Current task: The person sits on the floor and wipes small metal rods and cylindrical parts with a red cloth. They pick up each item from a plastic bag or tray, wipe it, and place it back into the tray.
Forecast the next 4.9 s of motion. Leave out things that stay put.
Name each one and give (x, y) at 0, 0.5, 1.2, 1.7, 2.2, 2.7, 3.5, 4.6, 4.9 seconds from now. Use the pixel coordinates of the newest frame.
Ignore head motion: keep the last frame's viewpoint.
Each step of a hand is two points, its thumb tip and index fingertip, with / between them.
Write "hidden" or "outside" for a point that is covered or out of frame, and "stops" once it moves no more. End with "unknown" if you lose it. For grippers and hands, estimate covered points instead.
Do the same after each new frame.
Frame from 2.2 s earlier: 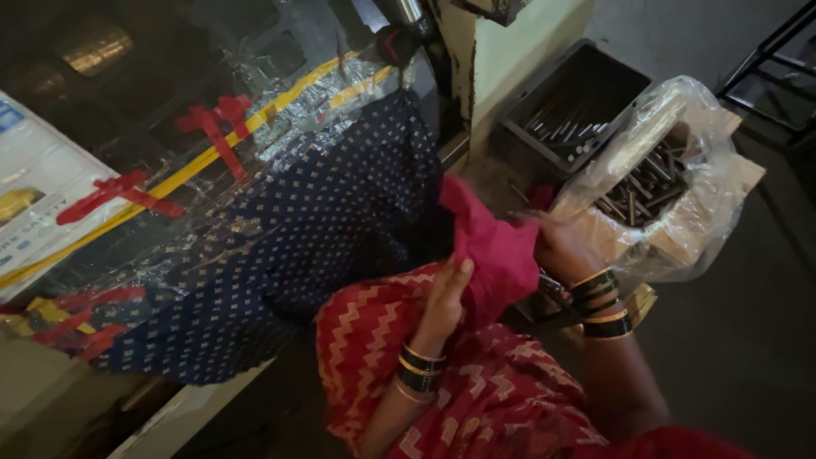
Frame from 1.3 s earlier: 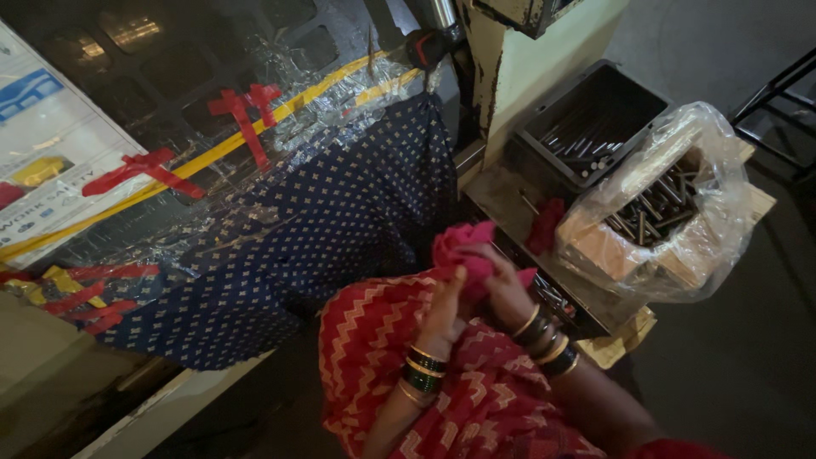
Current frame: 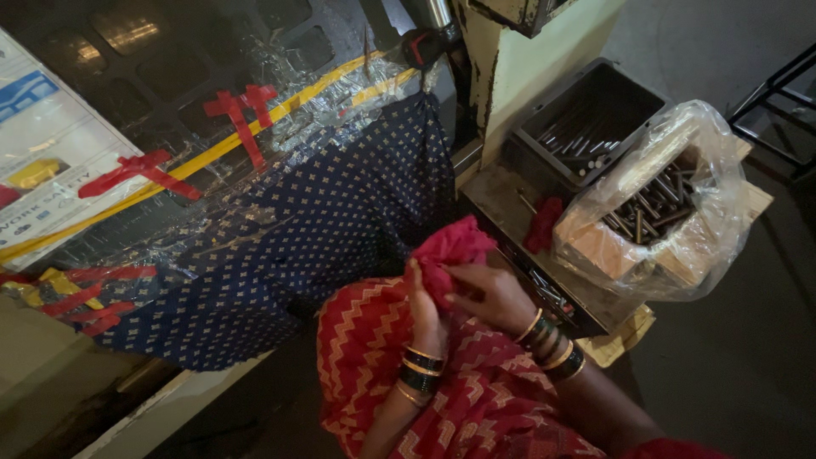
bright pink-red cloth: (451, 255) (448, 268) (429, 287) (422, 284) (426, 276) (468, 282) (492, 284) (499, 288) (450, 279)
left hand: (412, 266)/(433, 264) (420, 269)/(450, 254) (429, 276)/(441, 267) (415, 274)/(426, 265) (407, 281)/(433, 258) (455, 294)/(487, 282) (485, 322)/(457, 269) (476, 304)/(484, 297) (420, 278)/(452, 266)
right hand: (450, 301)/(445, 270) (450, 270)/(461, 224) (443, 291)/(423, 250) (446, 295)/(431, 257) (415, 318)/(416, 266) (459, 277)/(457, 267) (505, 266)/(491, 257) (501, 282)/(494, 264) (440, 310)/(441, 263)

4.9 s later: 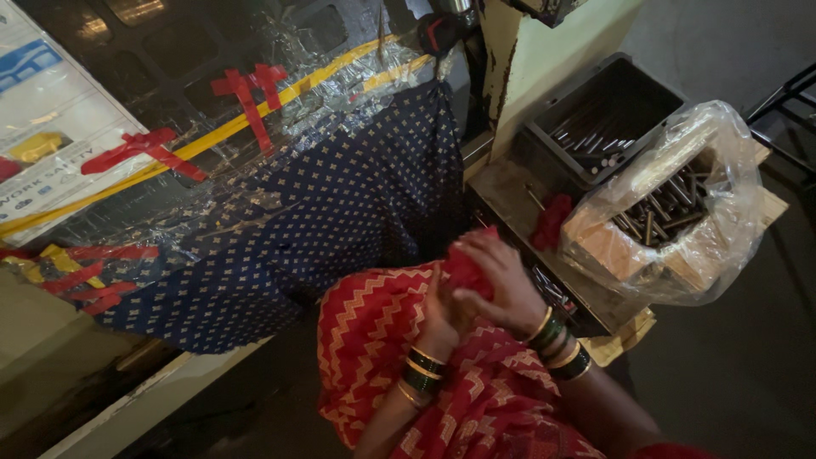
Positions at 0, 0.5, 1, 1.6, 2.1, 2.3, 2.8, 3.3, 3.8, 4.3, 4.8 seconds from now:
bright pink-red cloth: (468, 265) (454, 261) (459, 258) (423, 247) (449, 251) (456, 241) (448, 238) (416, 237) (444, 227) (459, 238) (468, 249)
left hand: (435, 264)/(468, 252) (432, 266)/(452, 252) (436, 270)/(465, 258) (401, 265)/(439, 245) (421, 253)/(453, 237) (436, 265)/(464, 249) (435, 269)/(453, 252) (397, 257)/(432, 241) (423, 257)/(450, 237) (436, 260)/(472, 249) (447, 259)/(476, 252)
right hand: (458, 297)/(460, 247) (472, 275)/(471, 227) (448, 270)/(456, 228) (424, 303)/(424, 272) (464, 283)/(483, 228) (440, 267)/(456, 222) (438, 271)/(440, 232) (420, 298)/(417, 263) (435, 271)/(438, 228) (451, 260)/(453, 243) (464, 255)/(466, 243)

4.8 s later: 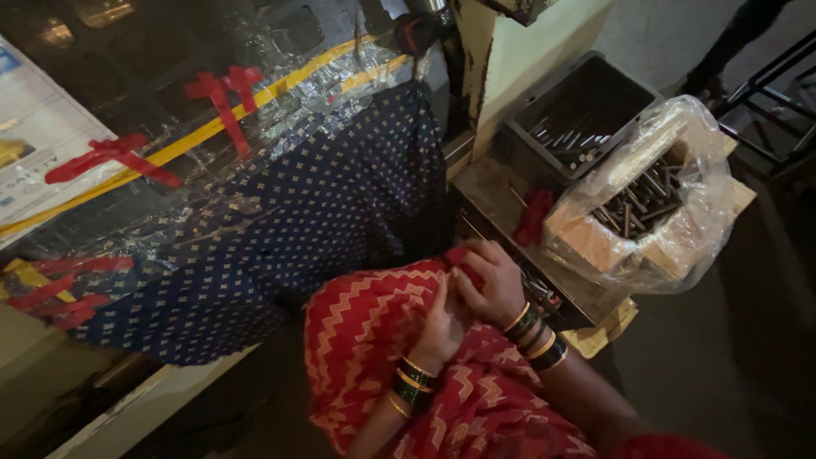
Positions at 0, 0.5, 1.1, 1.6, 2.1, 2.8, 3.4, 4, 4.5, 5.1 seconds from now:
bright pink-red cloth: (460, 265) (482, 257) (603, 217) (619, 218) (620, 216) (620, 209) (614, 200) (605, 191) (599, 181) (589, 177)
left hand: (439, 276)/(469, 266) (443, 278)/(478, 267) (446, 276)/(482, 279) (457, 282)/(484, 285) (458, 285)/(480, 288) (426, 276)/(440, 270) (442, 277)/(457, 274) (443, 270)/(460, 268) (431, 260)/(448, 256) (423, 248)/(441, 247)
right hand: (456, 273)/(458, 261) (473, 259)/(473, 245) (602, 213)/(604, 202) (600, 215)/(632, 208) (612, 215)/(617, 223) (606, 211)/(616, 218) (596, 202)/(614, 200) (583, 195)/(602, 191) (578, 186)/(597, 181) (568, 183)/(585, 179)

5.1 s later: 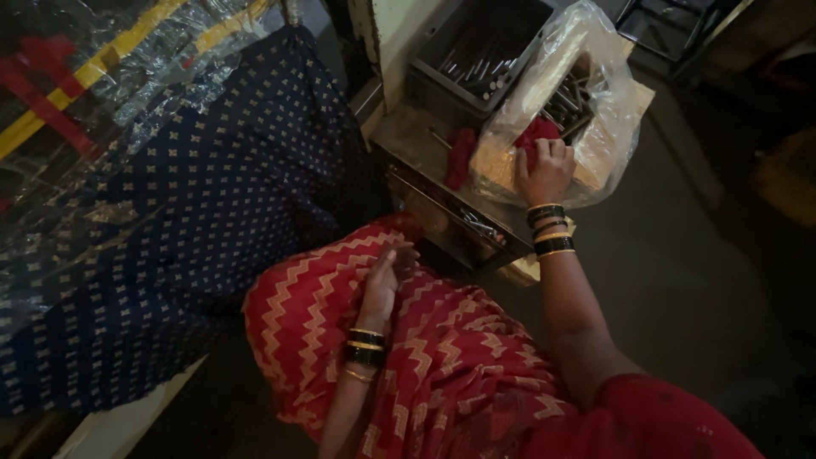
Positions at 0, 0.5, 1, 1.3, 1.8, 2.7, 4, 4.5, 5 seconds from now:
bright pink-red cloth: (537, 139) (536, 136) (556, 145) stops
dark red rag: (459, 157) (459, 157) (459, 157) (464, 142) (459, 155) (446, 184) (426, 210) (430, 221) (428, 225)
small metal tube: (440, 138) (440, 138) (440, 138) (440, 138) (432, 147) (413, 168) (421, 196) (398, 220) (389, 232)
left hand: (391, 250)/(409, 243) (395, 216)/(403, 210) (411, 220)/(416, 213) (413, 224)/(418, 218) (414, 221)/(418, 215) (403, 189)/(405, 179) (395, 209)/(400, 202) (415, 211)/(399, 198) (406, 221)/(391, 211)
right hand: (520, 149)/(535, 142) (518, 146)/(533, 139) (479, 142)/(486, 114) (460, 143)/(458, 132) (452, 125)/(451, 124) (439, 163)/(426, 157) (413, 201)/(402, 185) (405, 219)/(403, 201) (397, 237)/(393, 216)

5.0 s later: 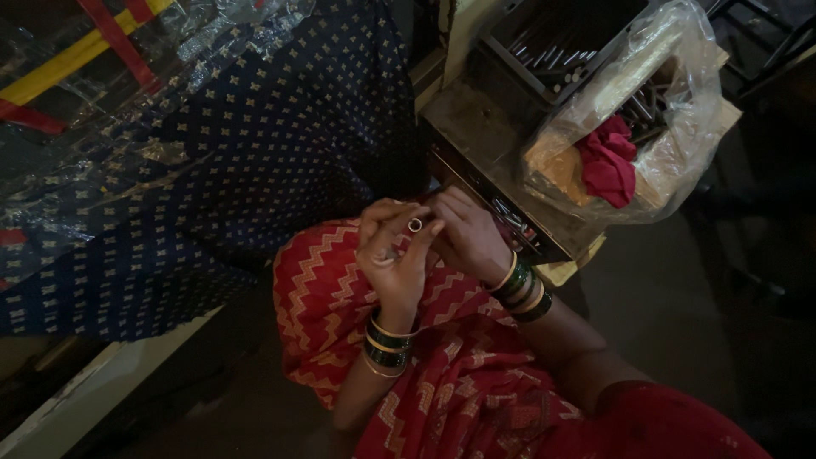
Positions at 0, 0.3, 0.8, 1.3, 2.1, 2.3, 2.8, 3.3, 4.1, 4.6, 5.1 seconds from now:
dark red rag: (457, 224) (455, 227) (460, 239) (479, 201) (457, 222) (458, 219) (454, 225) (451, 227) (444, 231) (442, 228) (453, 206)
small metal tube: (416, 226) (417, 222) (428, 236) (420, 228) (436, 223) (436, 218) (440, 212) (439, 215) (422, 222) (418, 215) (469, 160)
left hand: (439, 222)/(426, 210) (414, 218)/(414, 209) (409, 217)/(425, 212) (409, 215)/(412, 207) (455, 228)/(439, 203) (450, 227)/(435, 201) (443, 221)/(436, 200) (441, 225)/(429, 208) (431, 224)/(415, 208) (432, 216)/(414, 198) (443, 214)/(432, 194)
right hand: (425, 235)/(425, 213) (438, 246)/(436, 221) (446, 268)/(441, 236) (469, 201)/(474, 183) (444, 226)/(441, 207) (445, 221)/(441, 203) (428, 225)/(430, 212) (424, 236)/(422, 214) (419, 242)/(410, 233) (423, 234)/(416, 223) (457, 165)/(451, 169)

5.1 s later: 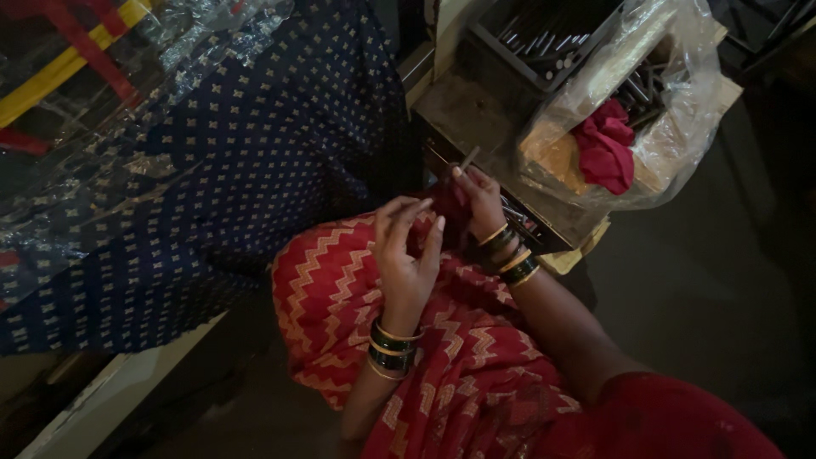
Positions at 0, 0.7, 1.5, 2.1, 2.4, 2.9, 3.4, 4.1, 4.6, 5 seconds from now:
dark red rag: (451, 208) (453, 208) (436, 221) (451, 153) (423, 74) outside outside (316, 29) (162, 180) (46, 279)
small metal tube: (465, 162) (472, 169) (417, 214) (447, 174) (416, 86) outside outside outside (113, 141) outside
sliding machine door with taped blue fabric: (133, 102) (133, 102) (133, 102) (133, 102) (133, 102) (123, 84) (128, 97) (41, 178) outside outside
left hand: (441, 221)/(429, 202) (446, 212)/(444, 200) (434, 207)/(425, 188) (464, 173)/(463, 167) (439, 88)/(435, 78) outside outside outside (140, 148)/(134, 140) (7, 279)/outside
right hand: (454, 167)/(448, 170) (461, 171)/(457, 173) (424, 213)/(418, 196) (489, 141)/(445, 131) (518, 109)/(483, 99) (533, 95)/(520, 90) (519, 118)/(507, 113) (493, 210)/(480, 202) (476, 241)/(464, 234) (450, 223)/(438, 220)

